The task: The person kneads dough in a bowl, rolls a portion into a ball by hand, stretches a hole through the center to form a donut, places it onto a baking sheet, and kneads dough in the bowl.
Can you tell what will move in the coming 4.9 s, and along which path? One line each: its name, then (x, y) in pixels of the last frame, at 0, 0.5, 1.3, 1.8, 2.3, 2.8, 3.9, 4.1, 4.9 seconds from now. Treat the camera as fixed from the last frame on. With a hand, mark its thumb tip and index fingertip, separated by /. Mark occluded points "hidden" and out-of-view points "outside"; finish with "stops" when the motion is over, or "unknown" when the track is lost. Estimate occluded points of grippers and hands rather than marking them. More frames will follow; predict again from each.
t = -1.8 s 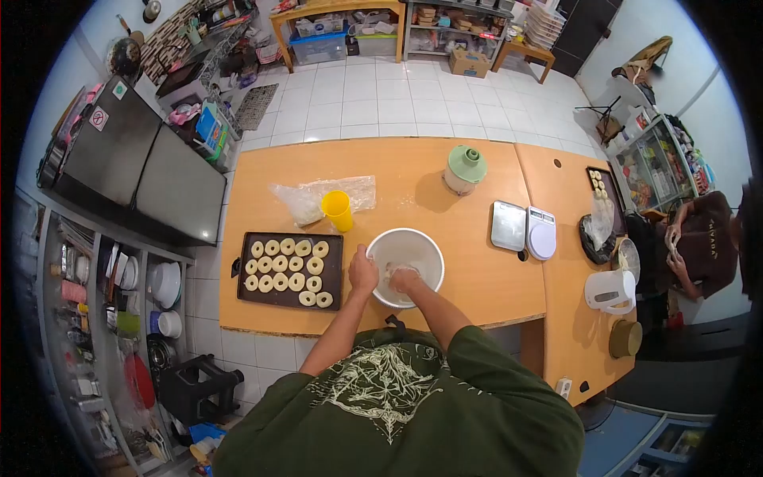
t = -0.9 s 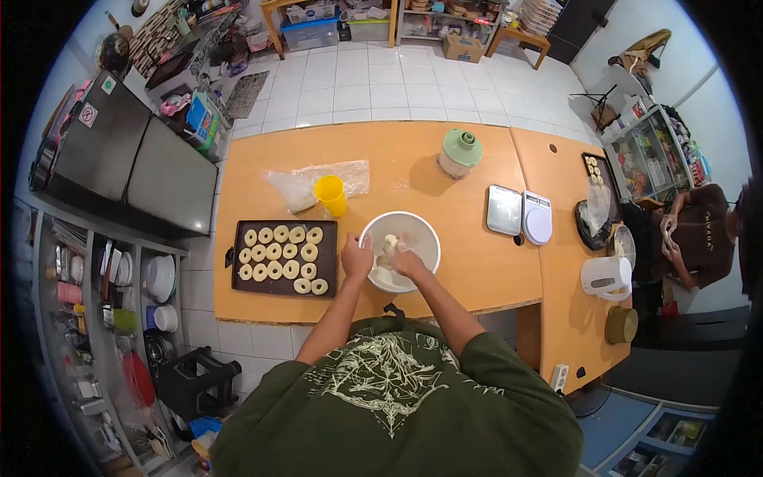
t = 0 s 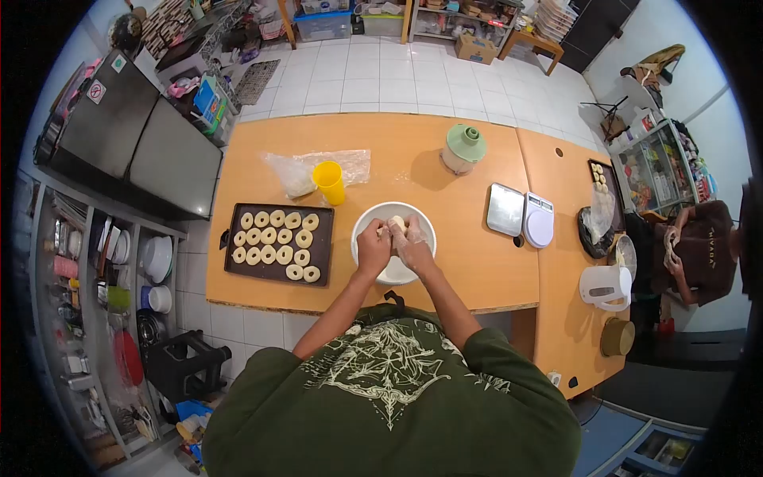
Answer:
left hand: (388, 219)/(387, 224) (378, 205)/(384, 219) (380, 219)/(391, 219) (377, 208)/(381, 211) (380, 211)/(383, 209) (376, 213)/(391, 216) (371, 205)/(383, 209) (375, 206)/(391, 211) (378, 225)/(391, 223)
right hand: (394, 219)/(402, 218) (415, 210)/(413, 214) (393, 225)/(399, 215) (402, 214)/(398, 227) (409, 208)/(392, 222) (401, 215)/(404, 214) (415, 213)/(404, 222) (421, 213)/(405, 221) (408, 218)/(410, 226)

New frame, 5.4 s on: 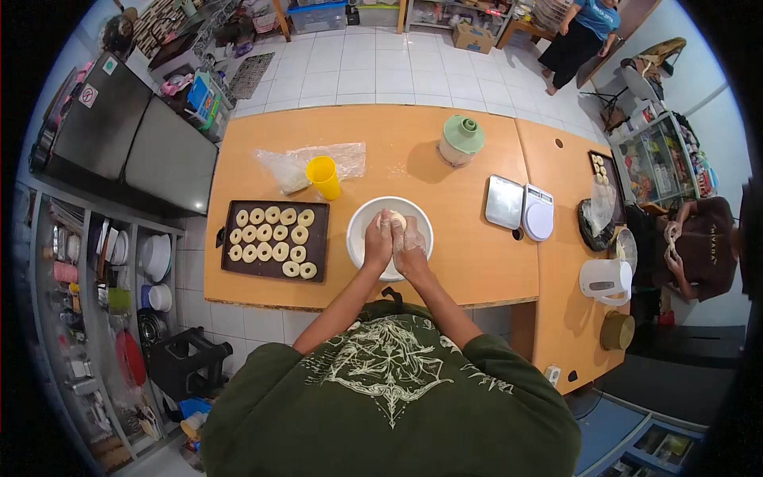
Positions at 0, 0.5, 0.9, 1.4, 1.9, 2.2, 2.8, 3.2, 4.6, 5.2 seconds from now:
large lump of pale dough: (395, 223) (385, 232) (395, 233) (396, 233) (395, 233) (398, 228) (390, 232) (392, 227) (387, 248) (385, 243)
left hand: (386, 209)/(395, 213) (364, 207)/(377, 211) (379, 211)/(397, 222) (382, 214)/(401, 229) (383, 206)/(394, 226) (375, 202)/(387, 218) (376, 209)/(395, 208) (376, 214)/(385, 217) (358, 211)/(352, 218) (358, 210)/(351, 223)
right hand: (396, 219)/(399, 220) (401, 216)/(394, 223) (414, 210)/(394, 216) (409, 213)/(412, 215) (409, 210)/(403, 219) (421, 207)/(410, 222) (399, 212)/(388, 230) (391, 218)/(390, 218) (379, 255)/(380, 240) (370, 235)/(378, 233)

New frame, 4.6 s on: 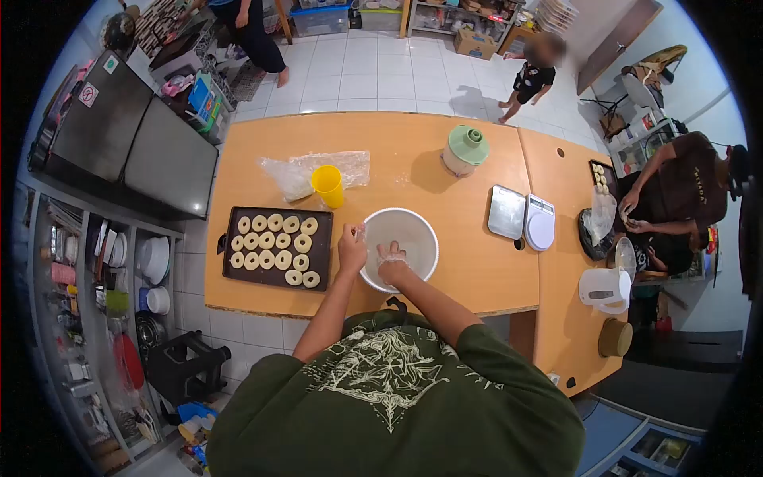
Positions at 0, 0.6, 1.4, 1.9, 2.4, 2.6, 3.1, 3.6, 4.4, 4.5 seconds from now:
right hand: (382, 265)/(384, 249) (374, 245)/(382, 243) (390, 258)/(388, 255) (390, 249)/(391, 241) (395, 270)/(395, 270) (397, 265)/(392, 261) (384, 257)/(381, 246) (383, 251)/(387, 248) (373, 276)/(386, 258) (372, 273)/(387, 251)

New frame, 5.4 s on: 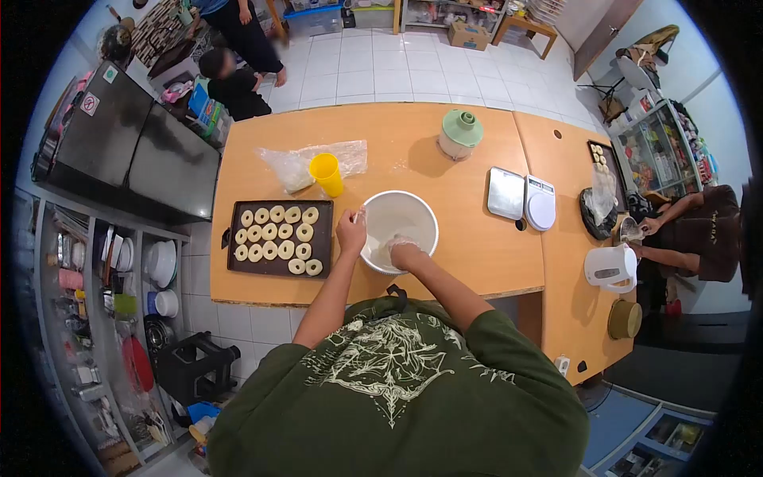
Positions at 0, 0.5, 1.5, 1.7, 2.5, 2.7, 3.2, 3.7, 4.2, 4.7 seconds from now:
right hand: (396, 254)/(393, 250) (393, 237)/(395, 223) (387, 248)/(390, 246) (392, 236)/(394, 231) (393, 237)/(394, 222) (391, 232)/(394, 214) (390, 258)/(391, 243) (384, 256)/(390, 225) (397, 240)/(398, 228) (399, 235)/(400, 234)

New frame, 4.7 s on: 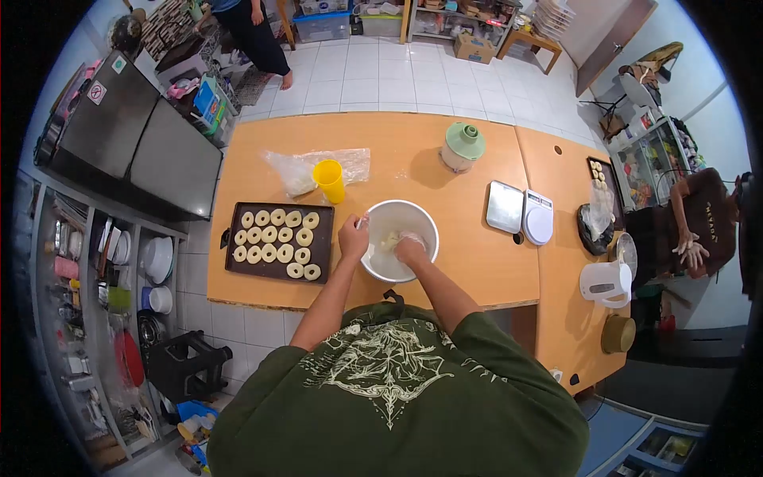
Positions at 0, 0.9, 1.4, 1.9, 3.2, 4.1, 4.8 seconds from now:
large lump of pale dough: (393, 242) (393, 245) (393, 246) (391, 247) (391, 248) (394, 261) (396, 263)
right hand: (399, 244)/(399, 243) (395, 243)/(396, 243) (397, 249)/(399, 233) (398, 254)/(399, 252) (393, 251)/(393, 246) (393, 258)/(399, 258) (395, 230)/(398, 226)

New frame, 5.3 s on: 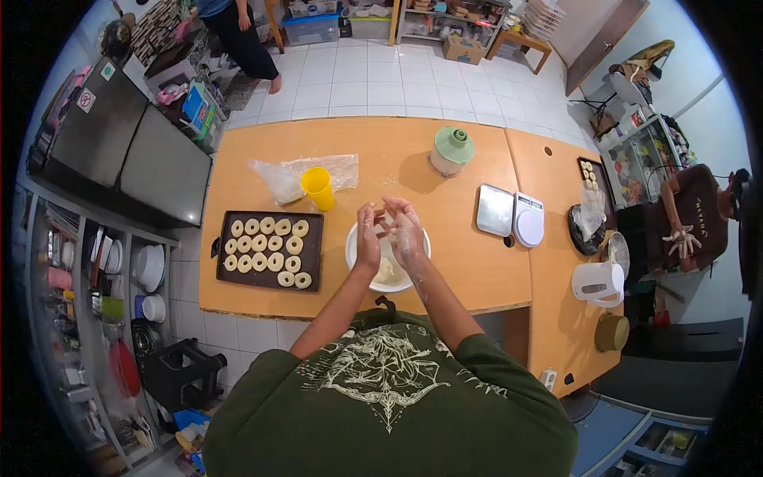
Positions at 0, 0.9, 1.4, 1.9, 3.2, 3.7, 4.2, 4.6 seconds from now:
small dough ball: (389, 218) hidden hidden (375, 255) (385, 263) (387, 248) hidden hidden
left hand: (371, 208)/(376, 202) (374, 211)/(402, 199) (356, 209)/(383, 199) (342, 206)/(380, 196) (359, 212)/(392, 204) (367, 212)/(402, 210) (353, 207)/(401, 208) (348, 212)/(386, 210)
right hand: (393, 219)/(390, 198) (393, 215)/(399, 190) (382, 229)/(384, 200) (376, 232)/(384, 209) (395, 236)/(391, 210) (387, 240)/(392, 210) (373, 232)/(384, 205) (356, 241)/(368, 215)

